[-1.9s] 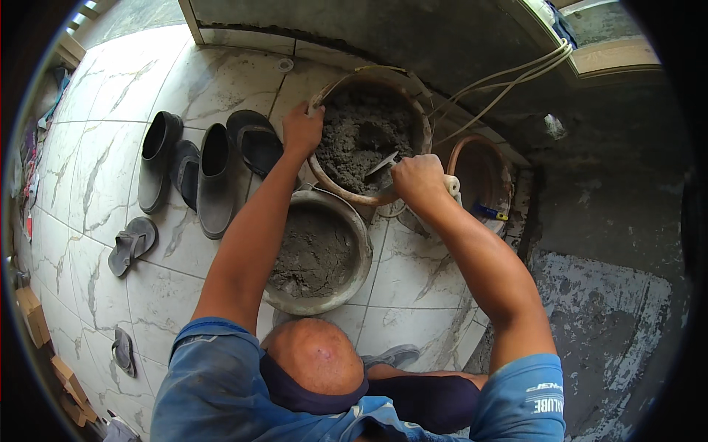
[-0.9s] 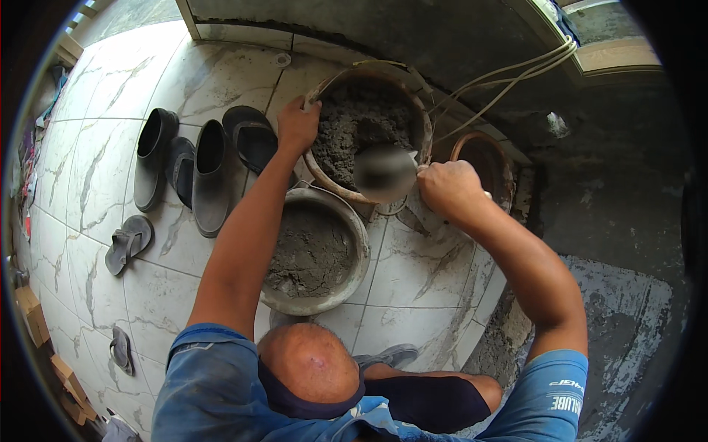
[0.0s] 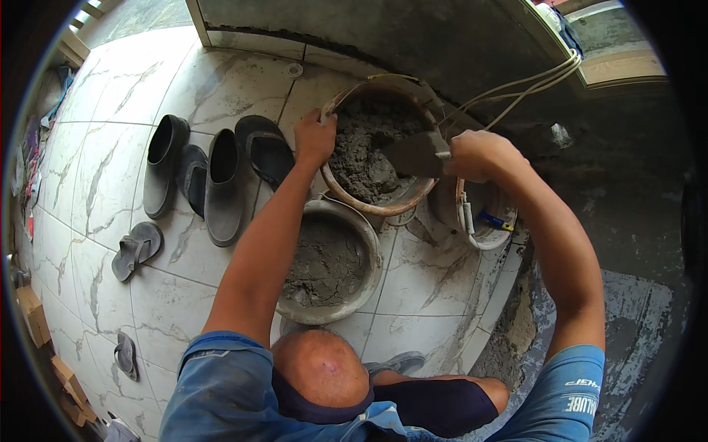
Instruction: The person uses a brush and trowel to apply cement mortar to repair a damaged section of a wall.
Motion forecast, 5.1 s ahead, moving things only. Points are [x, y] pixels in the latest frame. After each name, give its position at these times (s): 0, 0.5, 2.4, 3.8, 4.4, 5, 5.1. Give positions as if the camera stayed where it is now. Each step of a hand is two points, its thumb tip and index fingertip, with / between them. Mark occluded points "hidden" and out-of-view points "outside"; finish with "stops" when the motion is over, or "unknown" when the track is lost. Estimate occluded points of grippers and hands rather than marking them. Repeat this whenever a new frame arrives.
metal trowel with wooden handle: [429, 155] [439, 147] [429, 168] [428, 193] [424, 183] [476, 336] [470, 337]
orange bucket of mortar: [379, 145] [378, 144] hidden [379, 144] [377, 151] [334, 123] [326, 119]
right hand: [458, 174]/[472, 177] [467, 155]/[464, 146] [453, 179]/[462, 179] [450, 212]/[454, 212] [433, 207]/[431, 213] [473, 354]/[473, 357] [471, 356]/[468, 358]

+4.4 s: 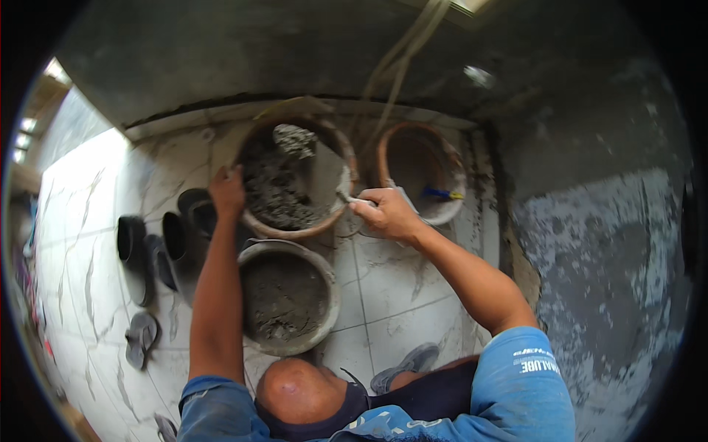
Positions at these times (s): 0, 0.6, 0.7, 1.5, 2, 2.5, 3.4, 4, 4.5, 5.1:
metal trowel with wooden handle: [334, 188] [474, 304] [466, 308] [421, 280] [393, 253] [388, 333] [363, 179] [346, 149] [354, 148] [331, 182]
orange bucket of mortar: [294, 175] [253, 165] [245, 164] [270, 164] [283, 166] [280, 174] [296, 175] [290, 175] stops
left hand: [230, 166]/[220, 170] [205, 160]/[196, 162] [200, 159]/[188, 162] [220, 159]/[207, 165] [227, 158]/[215, 163] [226, 158]/[215, 164] [249, 171]/[247, 161] [242, 169]/[238, 163] [238, 172]/[234, 168] [239, 170]/[237, 172]
right hand: [350, 207]/[356, 212] [478, 323]/[481, 325] [475, 327]/[473, 329] [453, 298]/[459, 290] [410, 273]/[417, 268] [419, 327]/[421, 320] [394, 183]/[401, 175] [368, 162]/[381, 157] [377, 137]/[383, 136] [354, 181]/[363, 174]

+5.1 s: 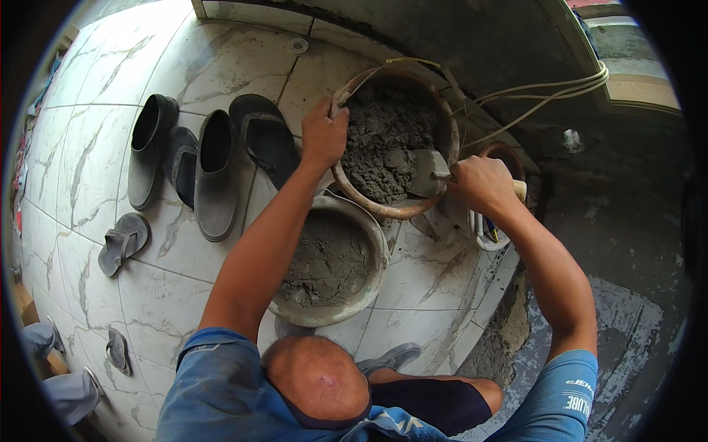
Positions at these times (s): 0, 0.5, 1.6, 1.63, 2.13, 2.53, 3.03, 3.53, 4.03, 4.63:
metal trowel with wooden handle: [431, 172] [458, 154] [454, 154] [458, 152] [469, 142] [443, 171] [432, 195] [406, 188] [471, 318] [455, 355]
orange bucket of mortar: [393, 141] [393, 142] [397, 141] [395, 141] [392, 140] [395, 140] [389, 138] [386, 137] [355, 116] [338, 95]
left hand: [345, 109]/[339, 109] [346, 110]/[339, 108] [346, 110]/[340, 106] [344, 110]/[339, 106] [343, 108]/[337, 105] [345, 109]/[337, 105] [342, 107]/[335, 105] [342, 107]/[330, 105] [309, 89]/[298, 81] [268, 60]/[248, 48]
right hand: [456, 186]/[463, 183] [481, 183]/[494, 176] [473, 170]/[486, 179] [478, 165]/[492, 173] [497, 140]/[503, 140] [471, 181]/[482, 180] [451, 216]/[454, 221] [424, 211]/[424, 218] [467, 340]/[470, 341] [458, 370]/[454, 369]

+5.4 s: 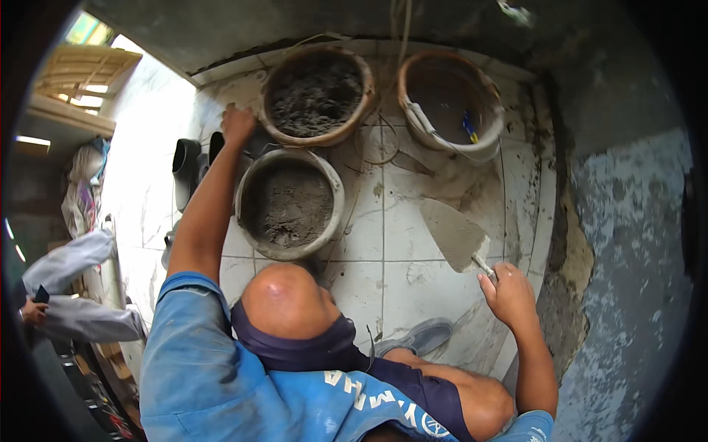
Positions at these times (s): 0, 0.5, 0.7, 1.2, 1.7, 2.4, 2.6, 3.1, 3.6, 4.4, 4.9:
metal trowel with wooden handle: [465, 245] [337, 97] [355, 87] [352, 99] [349, 128] [338, 107] [353, 120] [494, 307] [542, 325] [498, 280] [508, 300]
orange bucket of mortar: [317, 97] [324, 101] [330, 101] [333, 104] [328, 105] [333, 103] [311, 104] [302, 99] [326, 103] stops
left hand: [247, 105]/[229, 104] [264, 95]/[267, 104] [267, 97]/[271, 105] [268, 98]/[272, 107] [268, 99]/[272, 107] [272, 97]/[273, 105] [257, 101]/[257, 108] [248, 96]/[245, 105] [203, 73]/[202, 73] [288, 107]/[291, 64] [292, 178]/[296, 120]
right hand: [483, 276]/[497, 276] [364, 95]/[381, 88] [372, 71]/[382, 69] [371, 89]/[381, 83] [371, 136]/[387, 138] [354, 122]/[371, 126] [375, 144]/[395, 151] [490, 332]/[497, 337] [529, 345]/[523, 351] [494, 300]/[494, 303] [496, 319]/[499, 325]

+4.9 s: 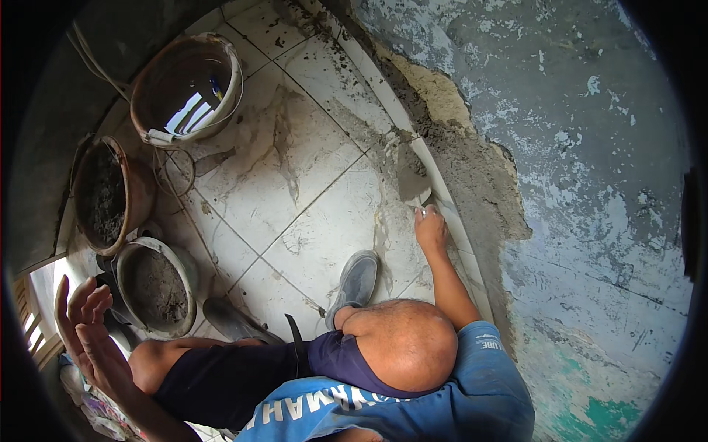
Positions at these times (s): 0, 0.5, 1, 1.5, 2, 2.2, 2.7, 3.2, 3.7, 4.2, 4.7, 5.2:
metal trowel with wooden handle: [414, 185] [377, 221] [422, 177] [430, 165] [439, 199] [387, 245] [420, 166] [421, 155] [438, 169] [412, 161] [105, 160] [110, 172]
orange bucket of mortar: [111, 194] [111, 194] [111, 194] [111, 194] [111, 194] [111, 194] [111, 194] [111, 194] [111, 194] [111, 194] [120, 181] [119, 184]
left hand: [73, 328]/[65, 276] [72, 316]/[67, 270] [70, 309]/[66, 266] [70, 318]/[64, 277] [71, 320]/[63, 275] [72, 319]/[65, 274] [69, 319]/[63, 275] [70, 316]/[64, 275] [70, 315]/[65, 274] [67, 275]/[66, 272] [89, 220]/[99, 219] [89, 219]/[100, 218]
right hand: [417, 210]/[426, 212] [407, 232]/[406, 235] [434, 202]/[439, 206] [438, 189]/[442, 192] [448, 229]/[458, 227] [416, 257]/[416, 257] [433, 191]/[438, 200] [425, 178]/[429, 187] [444, 198]/[449, 200] [439, 197]/[449, 194] [112, 138]/[112, 135] [114, 162]/[117, 158]

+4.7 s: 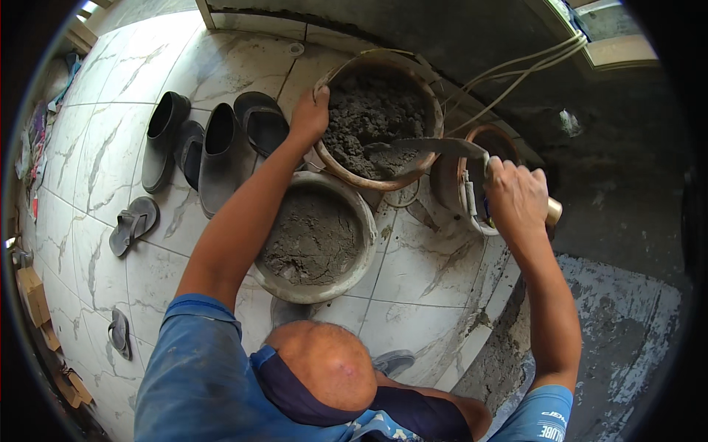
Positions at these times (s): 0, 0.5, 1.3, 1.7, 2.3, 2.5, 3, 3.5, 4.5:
metal trowel with wooden handle: [459, 149] [422, 134] [464, 81] [419, 134] [428, 138] [452, 97] [439, 103] [442, 125] [426, 137]
left hand: [322, 85]/[314, 92] [330, 89]/[324, 99] [328, 92]/[322, 102] [332, 92]/[326, 98] [335, 90]/[327, 100] [332, 91]/[325, 101] [333, 92]/[326, 102] [332, 93]/[325, 102] [330, 92]/[322, 98]
right hand: [499, 179]/[498, 175] [450, 155]/[450, 153] [487, 80]/[497, 80] [441, 134]/[449, 136] [452, 133]/[466, 131] [478, 92]/[487, 90] [467, 93]/[473, 97] [465, 114]/[477, 116] [457, 138]/[474, 138]

